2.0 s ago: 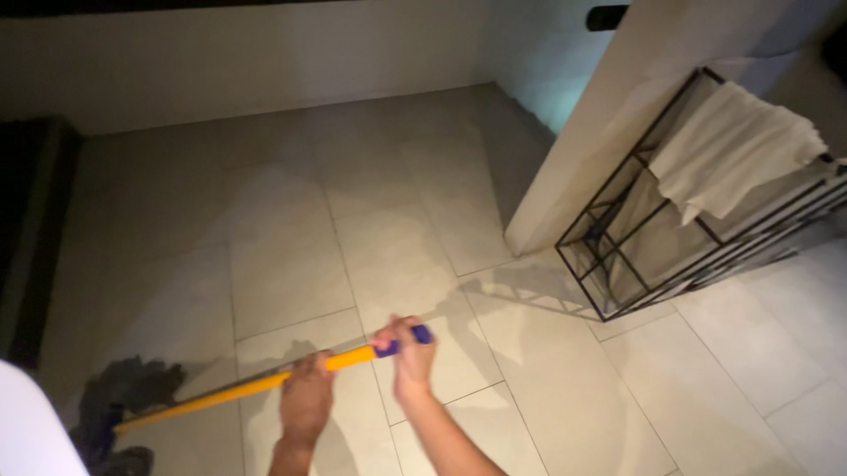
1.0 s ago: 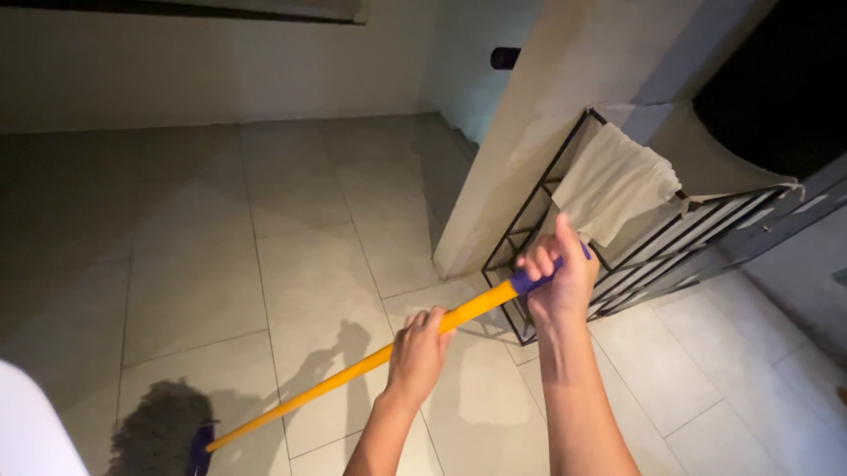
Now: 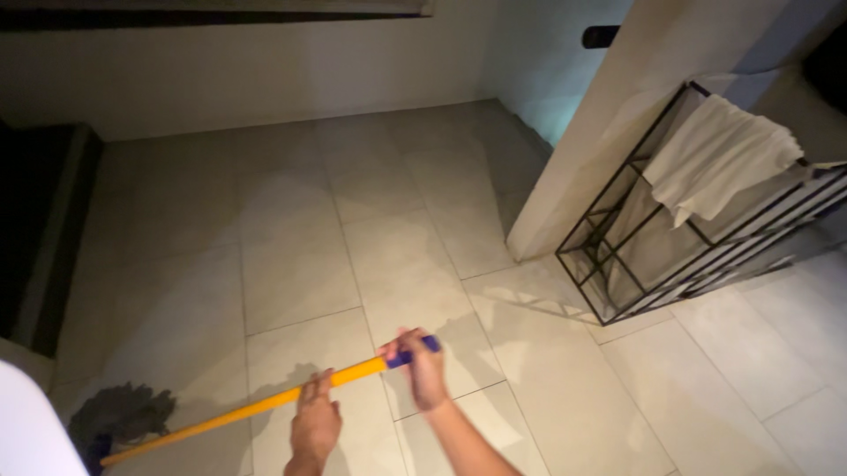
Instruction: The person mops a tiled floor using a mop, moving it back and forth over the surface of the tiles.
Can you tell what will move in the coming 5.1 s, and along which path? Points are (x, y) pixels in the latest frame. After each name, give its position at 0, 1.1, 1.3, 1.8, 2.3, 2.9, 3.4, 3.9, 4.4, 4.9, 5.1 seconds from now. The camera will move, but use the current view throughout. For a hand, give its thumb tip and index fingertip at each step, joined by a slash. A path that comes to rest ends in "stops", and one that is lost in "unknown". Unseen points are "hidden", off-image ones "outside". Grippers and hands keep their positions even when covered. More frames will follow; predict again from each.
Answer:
string mop with yellow handle: (254, 409) (525, 381) (499, 385) (278, 450) outside (534, 449) (491, 455) outside outside outside (530, 472)
left hand: (334, 404)/(328, 370) (606, 341)/(593, 329) (575, 351)/(565, 335) (362, 414)/(358, 391) (306, 465)/(293, 438) (593, 394)/(591, 366) (555, 423)/(555, 401) outside/(318, 451) outside/(322, 448) (590, 427)/(582, 403) (614, 428)/(604, 414)
right hand: (403, 334)/(405, 344) (731, 238)/(738, 266) (687, 257)/(697, 279) (440, 345)/(448, 365) (372, 411)/(382, 437) (773, 281)/(788, 310) (708, 334)/(716, 355) (411, 420)/(418, 441) (419, 416)/(426, 437) (747, 321)/(753, 345) (768, 325)/(777, 352)

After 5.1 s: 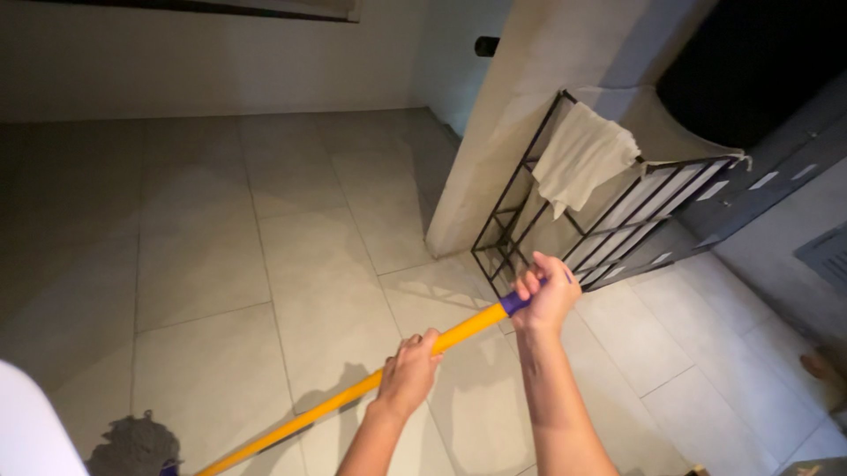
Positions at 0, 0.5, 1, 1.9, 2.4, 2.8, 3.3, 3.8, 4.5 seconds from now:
string mop with yellow handle: (357, 391) (169, 448) outside (348, 427) (262, 434) outside outside (404, 394) (142, 442)
left hand: (441, 356)/(435, 346) (262, 419)/(263, 400) outside/(110, 442) (428, 383)/(420, 366) (347, 409)/(346, 390) (163, 469)/(143, 439) (190, 442)/(173, 408) (475, 372)/(468, 357) (231, 429)/(217, 402)
right hand: (541, 255)/(546, 275) (355, 331)/(358, 350) (168, 403)/(171, 424) (541, 266)/(552, 290) (452, 323)/(460, 340) (219, 402)/(218, 412) (304, 324)/(300, 332) (656, 252)/(662, 274) (341, 364)/(334, 373)

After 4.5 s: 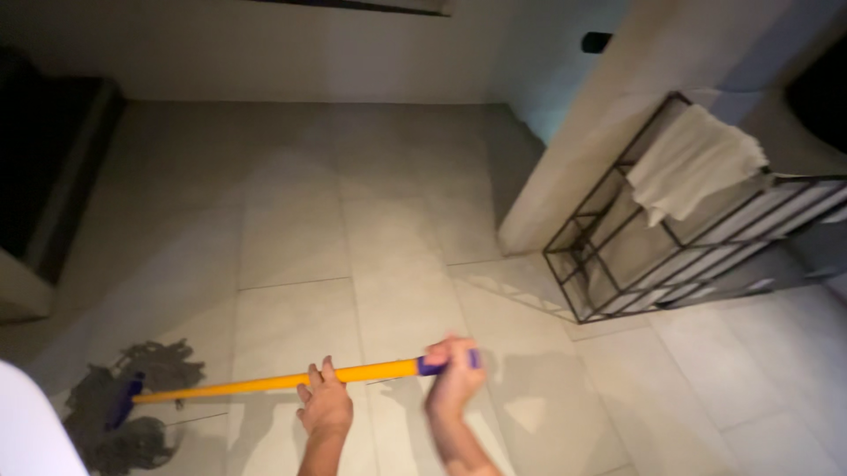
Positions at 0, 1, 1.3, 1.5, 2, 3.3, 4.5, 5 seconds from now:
string mop with yellow handle: (281, 382) (466, 374) (516, 381) (461, 380) (221, 390) (468, 384) (317, 394) (518, 394)
left hand: (339, 385)/(327, 360) (563, 349)/(553, 330) (619, 368)/(611, 350) (562, 366)/(557, 351) (304, 391)/(297, 356) (538, 369)/(548, 352) (388, 367)/(386, 340) (580, 375)/(575, 364)
right hand: (455, 339)/(448, 346) (719, 253)/(728, 276) (789, 282)/(793, 303) (706, 293)/(703, 305) (363, 343)/(361, 350) (730, 266)/(736, 289) (524, 271)/(527, 284) (807, 270)/(815, 295)

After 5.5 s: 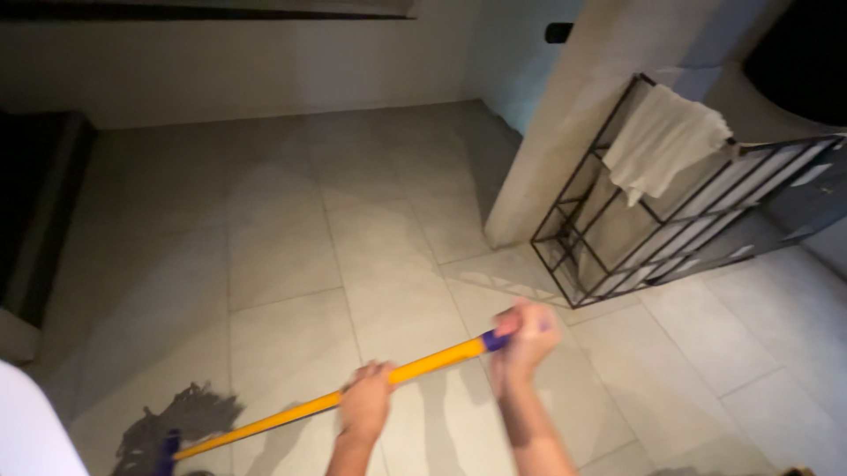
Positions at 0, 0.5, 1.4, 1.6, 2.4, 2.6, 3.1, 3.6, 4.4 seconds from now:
string mop with yellow handle: (328, 402) (177, 427) (483, 366) (433, 376) (236, 401) (297, 385) (482, 366) (300, 405) (375, 387)
left hand: (391, 388)/(391, 371) (261, 427)/(235, 396) (548, 341)/(547, 323) (506, 351)/(501, 338) (308, 402)/(290, 365) (364, 365)/(349, 341) (550, 347)/(542, 339) (352, 390)/(349, 367) (457, 353)/(457, 330)
right hand: (524, 301)/(519, 315) (301, 365)/(304, 380) (708, 227)/(718, 250) (644, 248)/(655, 265) (383, 316)/(384, 330) (480, 255)/(479, 269) (738, 217)/(744, 240) (496, 298)/(501, 313) (590, 256)/(585, 264)

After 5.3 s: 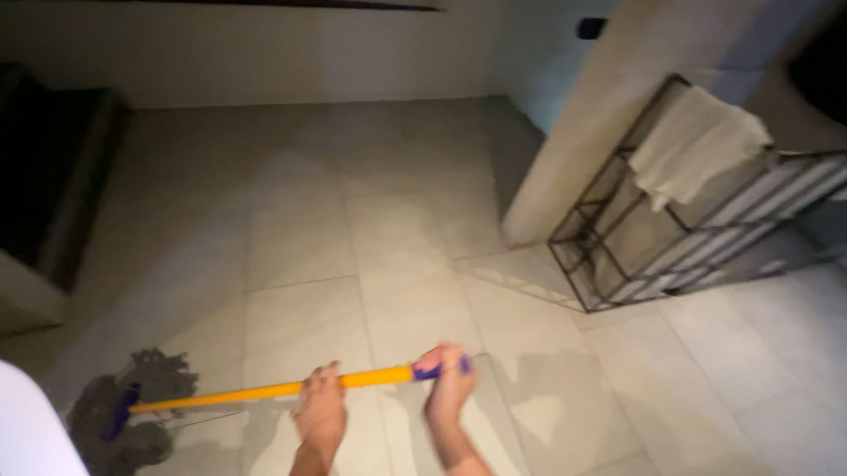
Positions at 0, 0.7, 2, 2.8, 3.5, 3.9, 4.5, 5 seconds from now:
string mop with yellow handle: (278, 390) (286, 350) (171, 351) (484, 350) (301, 361) (199, 349) (412, 356) (468, 359)
left hand: (341, 391)/(334, 364) (366, 343)/(361, 313) (274, 385)/(261, 351) (538, 341)/(548, 322) (348, 386)/(346, 346) (284, 388)/(273, 344) (486, 340)/(487, 317) (543, 360)/(543, 342)
right hand: (449, 345)/(437, 357) (482, 253)/(479, 256) (303, 321)/(300, 330) (768, 220)/(767, 251) (473, 323)/(468, 321) (312, 330)/(311, 341) (644, 255)/(636, 264) (750, 282)/(733, 307)

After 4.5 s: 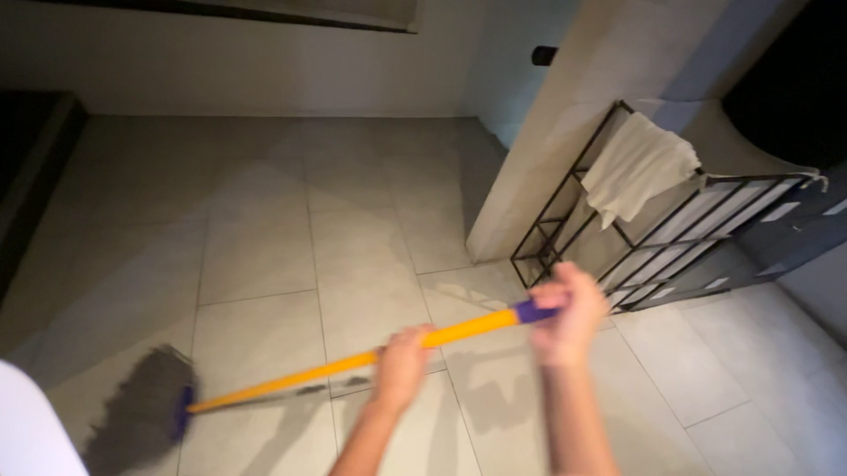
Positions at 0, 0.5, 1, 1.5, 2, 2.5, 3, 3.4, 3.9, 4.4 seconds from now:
string mop with yellow handle: (351, 364) (409, 368) (196, 357) (219, 345) (428, 366) (255, 372) (144, 373) (319, 363) (400, 374) (178, 372)
left hand: (429, 350)/(432, 327) (485, 370)/(486, 353) (263, 391)/(270, 358) (299, 364)/(291, 323) (503, 357)/(501, 344) (333, 369)/(339, 341) (261, 368)/(254, 329) (403, 346)/(409, 317) (484, 360)/(489, 341) (257, 381)/(255, 344)
right hand: (569, 270)/(563, 278) (662, 298)/(648, 321) (352, 326)/(347, 330) (394, 284)/(387, 292) (666, 272)/(669, 293) (439, 301)/(429, 308) (301, 311)/(298, 314) (537, 256)/(532, 261) (634, 271)/(635, 287) (332, 314)/(331, 323)

